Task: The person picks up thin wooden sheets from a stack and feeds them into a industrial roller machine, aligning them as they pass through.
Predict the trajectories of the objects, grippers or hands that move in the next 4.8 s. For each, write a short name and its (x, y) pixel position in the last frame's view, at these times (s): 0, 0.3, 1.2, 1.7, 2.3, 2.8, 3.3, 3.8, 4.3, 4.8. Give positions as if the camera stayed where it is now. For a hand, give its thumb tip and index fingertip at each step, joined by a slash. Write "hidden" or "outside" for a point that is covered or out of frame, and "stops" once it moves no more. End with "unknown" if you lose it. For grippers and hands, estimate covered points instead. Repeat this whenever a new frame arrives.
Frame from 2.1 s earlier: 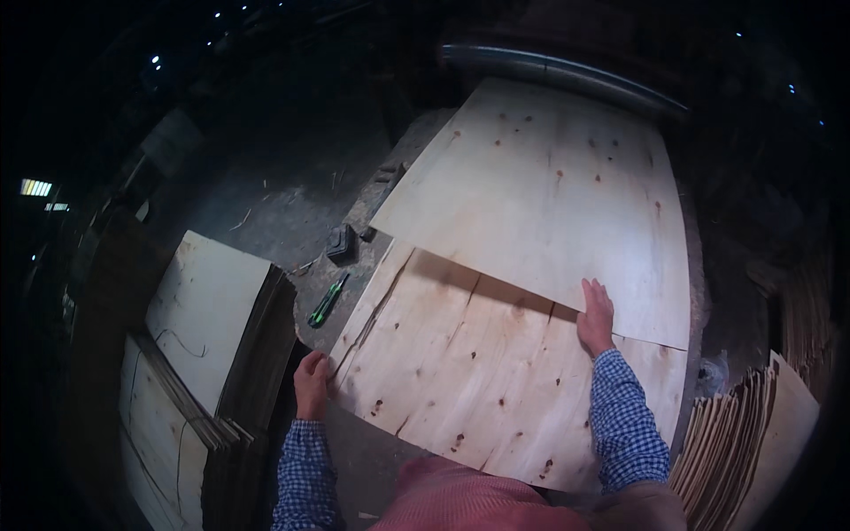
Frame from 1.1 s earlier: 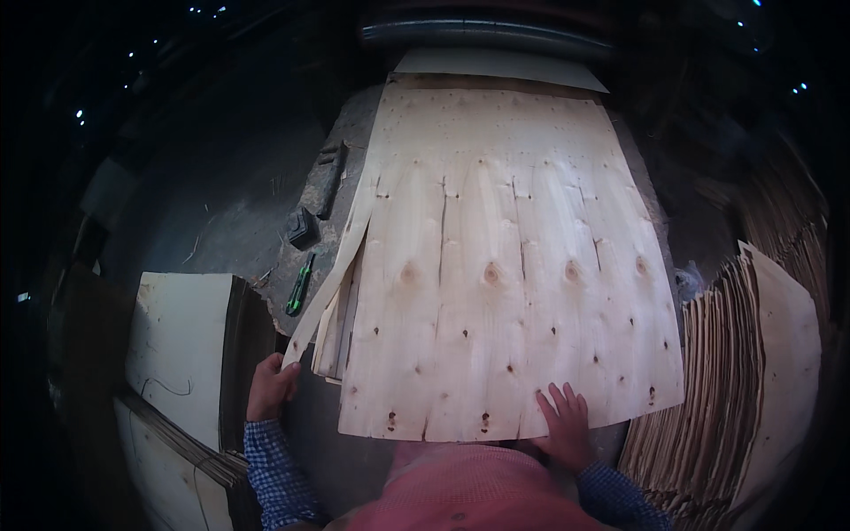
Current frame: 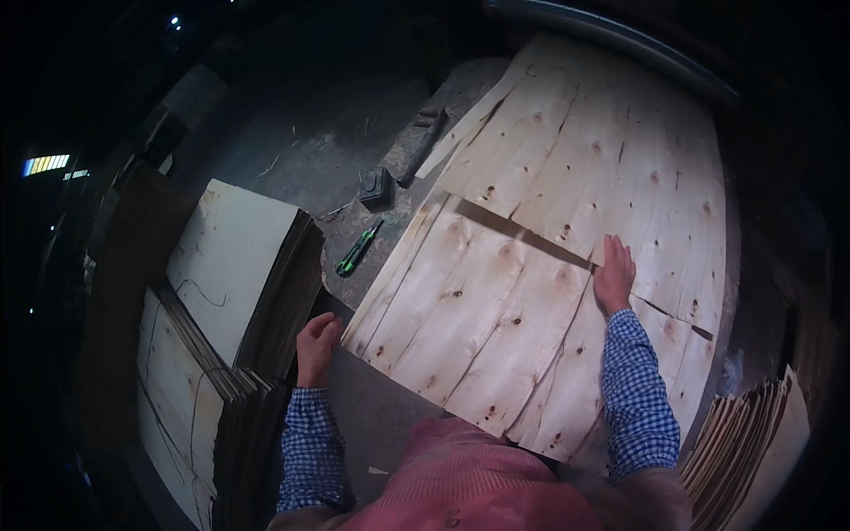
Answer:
knotty veneer sheet with a loose edge strip: (598, 159) (607, 133) (607, 133) hidden hidden hidden hidden hidden hidden hidden
veneer sheet split into several strips: (511, 332) (534, 283) (599, 257) (603, 258) (654, 161) (660, 141) (660, 141) (660, 141) hidden hidden
veneer sheet with a notched edge: hidden hidden hidden hidden (528, 367) (550, 289) (584, 279) (587, 266) (586, 253) (593, 179)
left hand: (334, 323)/(334, 315) (379, 315)/(368, 305) (384, 296)/(377, 280) (349, 300)/(367, 309) (401, 202)/(398, 202) (369, 309)/(364, 299) (374, 356)/(393, 349) (366, 337)/(379, 343) (331, 358)/(347, 348) (364, 314)/(367, 311)
right hand: (603, 271)/(610, 238) (585, 263)/(596, 244) (578, 448)/(601, 431) (598, 488)/(605, 476) (646, 321)/(647, 316) (623, 270)/(637, 255) (544, 447)/(572, 427) (532, 446)/(562, 418) (557, 476)/(577, 446) (637, 323)/(642, 288)

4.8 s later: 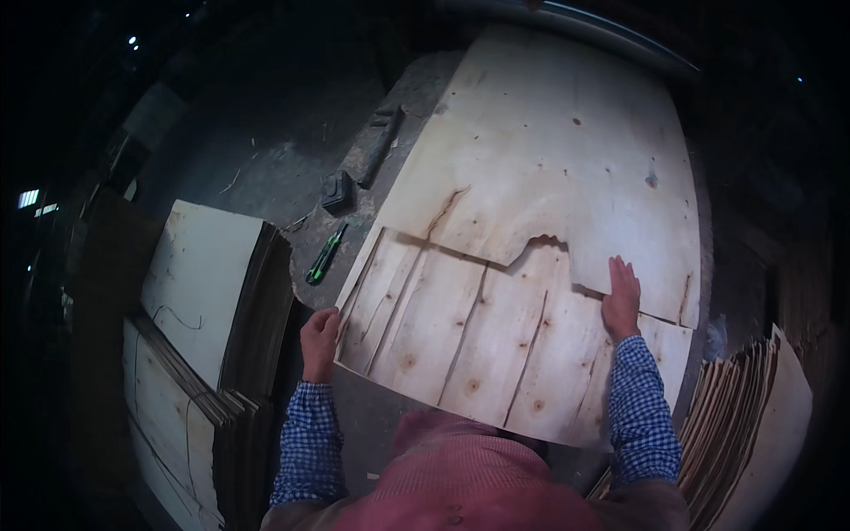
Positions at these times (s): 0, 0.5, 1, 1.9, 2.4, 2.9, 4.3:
veneer sheet with a notched edge: (551, 159) (575, 111) (575, 111) hidden hidden hidden hidden
striped veneer sheet with long cracks: (498, 339) (533, 272) (546, 257) (571, 179) (551, 153) (570, 105) hidden
smooth veneer sheet with a thin crack: hidden hidden hidden (496, 377) (496, 377) (503, 268) (590, 161)
left hand: (336, 317)/(339, 314) (405, 333)/(397, 331) (405, 344)/(412, 332) (378, 286)/(389, 284) (384, 384)/(390, 382) (383, 376)/(394, 377) (375, 313)/(379, 304)
right hand: (612, 297)/(613, 262) (574, 307)/(588, 286) (506, 455)/(538, 424) (569, 356)/(576, 316) (581, 226)/(588, 205) (536, 403)/(551, 379) (576, 318)/(576, 286)

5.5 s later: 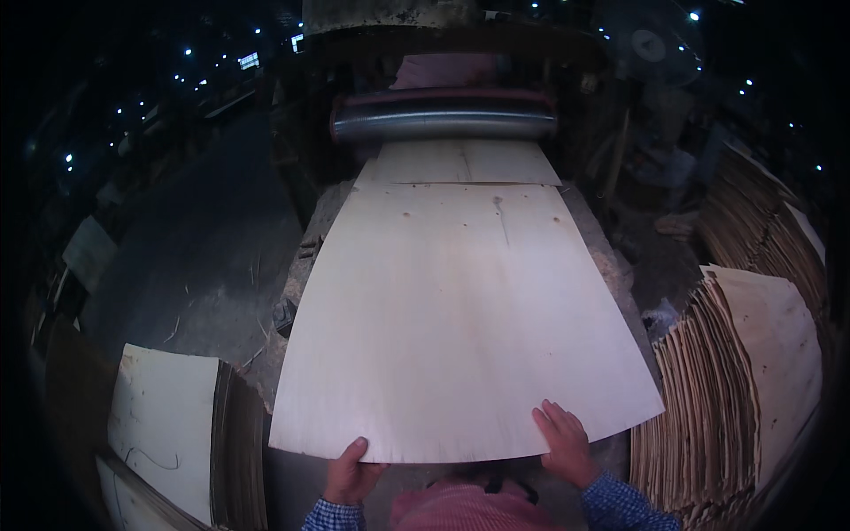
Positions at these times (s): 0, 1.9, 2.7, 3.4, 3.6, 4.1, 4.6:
smooth pale veneer sheet: (458, 305) (459, 196) hidden hidden hidden hidden hidden
knotty veneer sheet with a grey streak: hidden (448, 339) (458, 265) (441, 216) (445, 209) stops
knotty veneer sheet with a brown scar: hidden hidden (471, 450) (471, 450) (450, 347) (457, 342) (469, 315)
left hand: (363, 442)/(366, 423) (322, 420)/(322, 415) (287, 396)/(299, 388) (316, 420)/(312, 417) (320, 417)/(315, 413) (304, 404)/(309, 396) (292, 444)/(296, 433)
right hand: (543, 447)/(537, 411) (522, 461)/(529, 431) (541, 422)/(529, 389) (508, 306)/(509, 287) (519, 356)/(521, 335) (525, 470)/(532, 436) (558, 474)/(548, 442)

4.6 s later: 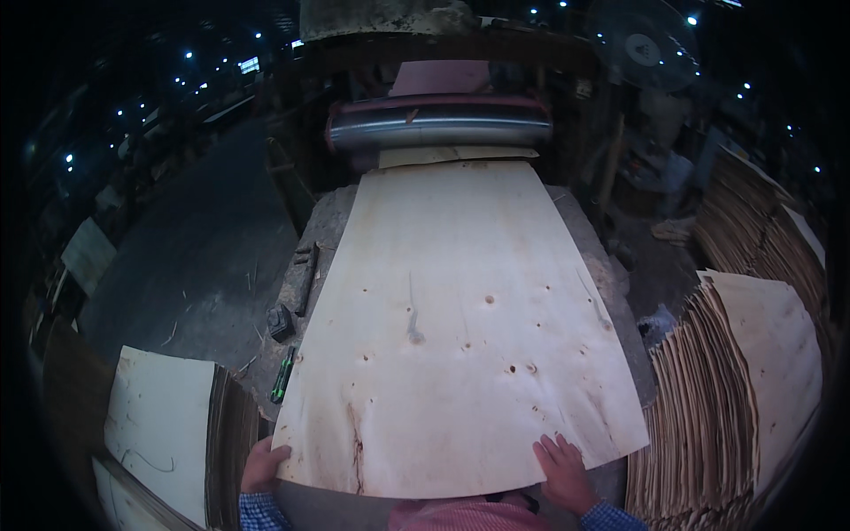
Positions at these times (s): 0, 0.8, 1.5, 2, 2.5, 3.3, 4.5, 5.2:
knotty veneer sheet with a brown scar: (458, 319) (459, 227) (455, 172) (455, 172) hidden hidden hidden hidden
plain pale veneer sheet: hidden (458, 393) (454, 330) (455, 312) (455, 290) (451, 215) (451, 215) hidden
orange-stained veneer sheet with large knots: hidden hidden hidden hidden (467, 455) (452, 369) (457, 314) (459, 294)
left hand: (286, 446)/(291, 435) (296, 429)/(295, 431) (357, 437)/(361, 426) (364, 461)/(369, 452) (354, 437)/(365, 431) (332, 428)/(330, 431) (293, 460)/(298, 454) (330, 459)/(340, 460)
right hand: (552, 478)/(541, 446) (509, 318)/(505, 294) (512, 470)/(517, 438) (525, 468)/(519, 437) (545, 428)/(531, 393) (503, 347)/(504, 328) (537, 483)/(523, 450) (544, 406)/(549, 386)

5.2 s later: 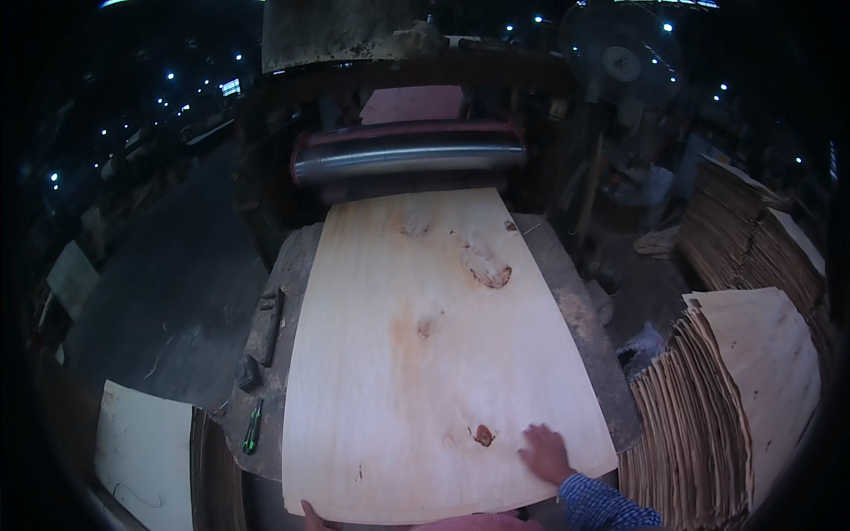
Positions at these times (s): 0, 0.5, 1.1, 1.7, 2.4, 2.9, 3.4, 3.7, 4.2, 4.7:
left hand: (309, 505)/(319, 505) (313, 498)/(330, 490) (309, 497)/(324, 491) (306, 497)/(323, 487) (315, 502)/(331, 492) stops
right hand: (521, 455)/(526, 434) (568, 419)/(586, 402) (567, 415)/(582, 404) (579, 411)/(592, 402) (585, 418)/(601, 407) stops

